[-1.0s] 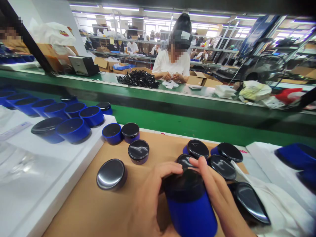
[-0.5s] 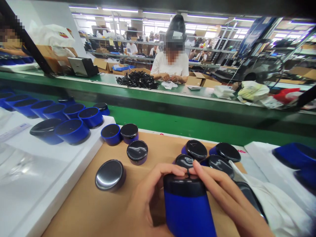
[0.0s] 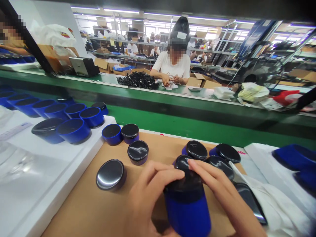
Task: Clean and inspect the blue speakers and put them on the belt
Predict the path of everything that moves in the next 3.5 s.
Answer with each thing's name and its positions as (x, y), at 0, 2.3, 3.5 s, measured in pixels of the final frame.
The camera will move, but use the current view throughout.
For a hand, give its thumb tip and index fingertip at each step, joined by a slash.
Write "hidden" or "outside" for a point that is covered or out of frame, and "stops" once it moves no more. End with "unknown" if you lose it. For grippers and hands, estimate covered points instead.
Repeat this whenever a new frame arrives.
blue speaker with black top: (187, 203) (196, 207) (190, 190)
left hand: (184, 222)/(186, 179) (195, 231)/(191, 183) (185, 225)/(176, 185)

